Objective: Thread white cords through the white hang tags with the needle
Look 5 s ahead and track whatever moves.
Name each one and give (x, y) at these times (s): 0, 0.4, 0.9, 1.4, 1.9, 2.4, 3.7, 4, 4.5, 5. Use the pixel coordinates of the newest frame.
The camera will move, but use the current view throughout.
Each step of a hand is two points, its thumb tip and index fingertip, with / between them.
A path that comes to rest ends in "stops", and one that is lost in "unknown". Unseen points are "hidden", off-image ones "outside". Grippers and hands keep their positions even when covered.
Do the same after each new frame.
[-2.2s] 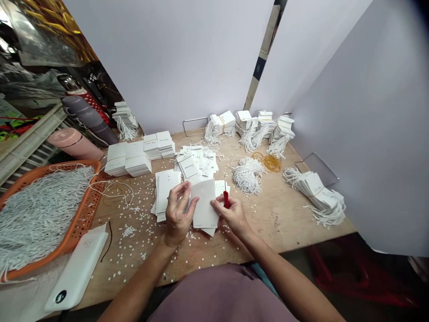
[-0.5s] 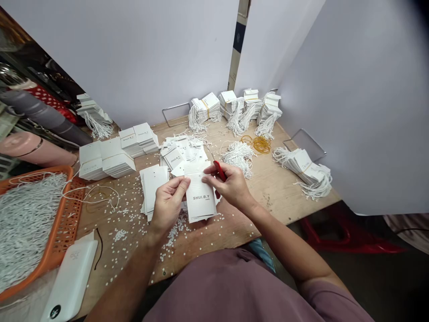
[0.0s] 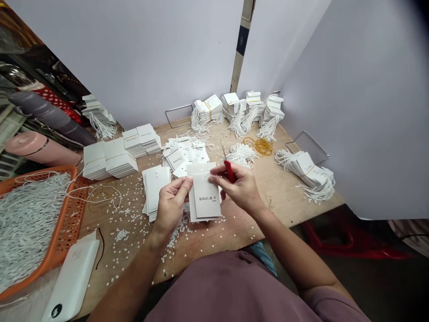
red-handled threading needle: (229, 170) (222, 170) (222, 172) (221, 180) (252, 192) (296, 187) (243, 195) (218, 189) (176, 185) (172, 222)
set of white hang tags: (204, 192) (201, 194) (200, 200) (203, 208) (214, 205) (260, 198) (204, 228) (203, 236) (179, 217) (185, 265)
white cord loop: hidden hidden hidden hidden hidden hidden (191, 184) (161, 190) (165, 189) (141, 230)
left hand: (194, 179)/(198, 181) (193, 180)/(197, 181) (193, 183)/(195, 181) (198, 187)/(196, 184) (211, 188)/(209, 184) (235, 149)/(232, 147) (189, 166)/(204, 171) (157, 182)/(165, 180) (152, 200)/(154, 200) (14, 254)/(27, 260)
right hand: (212, 178)/(214, 174) (206, 178)/(207, 175) (206, 181)/(201, 173) (207, 185)/(209, 189) (238, 191)/(231, 186) (280, 182)/(275, 179) (223, 199)/(215, 193) (204, 190)/(192, 191) (168, 182)/(165, 188) (165, 218)/(161, 221)

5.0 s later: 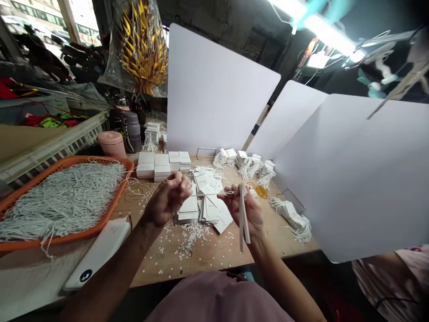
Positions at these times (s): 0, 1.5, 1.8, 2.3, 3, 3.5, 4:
red-handled threading needle: (248, 188) (229, 212) (236, 195) (228, 194) (258, 183) (223, 188) (232, 212)
set of white hang tags: (243, 216) (206, 216) (203, 213) (210, 208) (214, 209) (208, 169) (208, 169)
set of white hang tags: hidden hidden hidden hidden hidden (200, 191) (211, 184)
white cord loop: (227, 192) (212, 202) (215, 196) (215, 199) (241, 186) hidden hidden
left hand: (184, 181)/(178, 189) (204, 197)/(200, 206) (198, 198)/(200, 202) (203, 210)/(214, 202) (223, 187)/(224, 189) (207, 184)/(202, 179) (213, 179)/(208, 174)
right hand: (245, 186)/(241, 189) (217, 208)/(215, 207) (225, 201)/(218, 203) (211, 202)/(209, 201) (247, 180)/(246, 184) (219, 193)/(222, 192) (228, 220)/(233, 215)

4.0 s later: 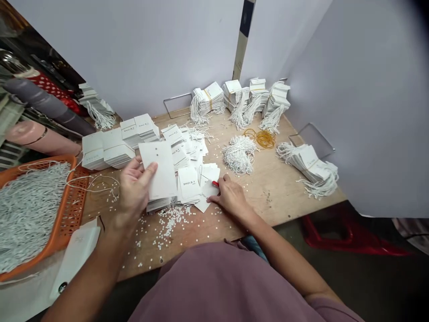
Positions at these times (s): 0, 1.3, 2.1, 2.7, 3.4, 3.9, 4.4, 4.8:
red-handled threading needle: (215, 184) (219, 173) (221, 178) (256, 181) (247, 209) (294, 184) (304, 190) (304, 189)
set of white hang tags: (158, 170) (201, 198) (198, 197) (180, 201) (218, 200) (257, 197) (264, 200) (264, 201)
left hand: (157, 163)/(151, 154) (201, 182)/(204, 178) (199, 183)/(201, 180) (180, 191)/(182, 185) (217, 188)/(215, 185) (237, 164)/(241, 163) (237, 152)/(238, 156) (239, 147)/(236, 150)
right hand: (211, 196)/(218, 187) (209, 180)/(215, 185) (209, 178)/(209, 183) (249, 178)/(233, 179) (230, 199)/(227, 189) (272, 179)/(269, 176) (285, 183)/(282, 180) (284, 183)/(281, 179)

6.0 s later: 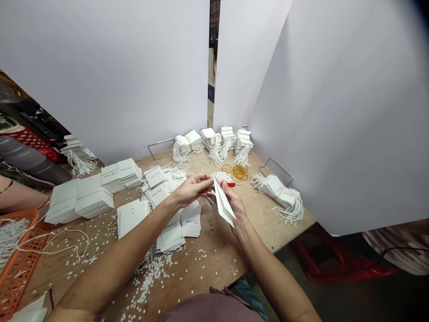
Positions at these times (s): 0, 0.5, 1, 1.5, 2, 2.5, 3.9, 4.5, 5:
red-handled threading needle: (231, 185) (243, 187) (245, 202) (226, 196) (251, 197) (230, 202) (239, 197) (227, 201) (229, 195)
set of white hang tags: (224, 202) (213, 207) (207, 208) (205, 213) (200, 198) (199, 208) (216, 218) (205, 214) (202, 230)
white cord loop: (210, 186) (209, 186) (220, 189) (211, 194) (227, 201) (215, 208) (228, 203) (213, 230) (204, 230)
left hand: (217, 181)/(214, 183) (216, 188)/(214, 193) (208, 194)/(207, 201) (208, 200)/(207, 202) (202, 202)/(205, 202) (194, 218)/(204, 208) (220, 201)/(219, 200) (206, 216)/(210, 213) (202, 217)/(201, 213)
right hand: (224, 183)/(221, 184) (232, 186)/(230, 186) (233, 200)/(230, 194) (214, 198)/(211, 198) (233, 207)/(221, 201) (209, 213)/(209, 200) (229, 201)/(227, 202) (218, 210)/(216, 209) (217, 208)/(219, 210)

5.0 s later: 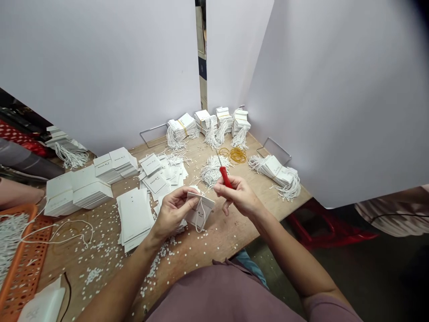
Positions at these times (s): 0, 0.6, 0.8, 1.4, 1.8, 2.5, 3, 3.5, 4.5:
red-handled threading needle: (225, 176) (233, 161) (224, 161) (232, 155) (214, 201) (217, 193) (215, 192) (223, 152) (195, 187)
set of white hang tags: (200, 211) (196, 214) (197, 222) (191, 219) (193, 210) (196, 211) (198, 227) (177, 178) (169, 170)
white cord loop: (202, 211) (201, 197) (197, 203) (193, 206) (199, 201) (209, 205) (204, 206) (190, 155) hidden
left hand: (199, 200)/(199, 196) (197, 201)/(197, 194) (197, 203)/(196, 198) (193, 198)/(191, 195) (191, 196)/(189, 192) (193, 211)/(199, 207) (198, 209)/(194, 203) (174, 167)/(170, 164) (137, 212)/(138, 202)
right hand: (213, 190)/(216, 191) (224, 172)/(221, 176) (212, 174)/(213, 178) (222, 162)/(222, 162) (199, 207)/(201, 210) (198, 210)/(199, 202) (205, 201)/(210, 200) (207, 158)/(210, 159) (191, 203)/(194, 192)

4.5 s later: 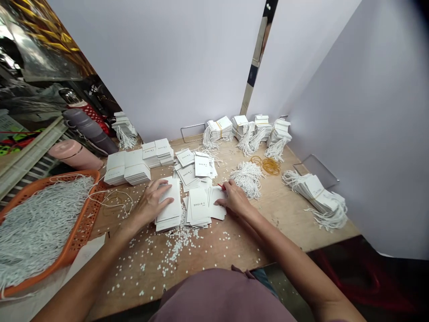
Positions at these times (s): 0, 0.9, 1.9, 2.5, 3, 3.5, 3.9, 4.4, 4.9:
red-handled threading needle: (223, 187) (247, 195) (245, 202) (230, 201) (258, 191) (234, 189) (243, 188) (241, 203) (259, 204)
set of white hang tags: (217, 202) (233, 208) (232, 215) (211, 223) (236, 201) (220, 211) (220, 210) (218, 217) (220, 216)
left hand: (172, 197)/(173, 188) (199, 200)/(199, 200) (175, 219)/(175, 204) (181, 222)/(189, 214) (197, 189)/(194, 189) (218, 196)/(218, 194) (218, 196)/(214, 195) (221, 199)/(219, 196) (221, 199)/(218, 195)
right hand: (217, 201)/(222, 191) (237, 197)/(239, 200) (237, 204)/(239, 209) (219, 206)/(218, 209) (241, 196)/(241, 185) (223, 202)/(227, 193) (224, 200)/(230, 185) (225, 204)/(220, 201) (253, 201)/(239, 198)

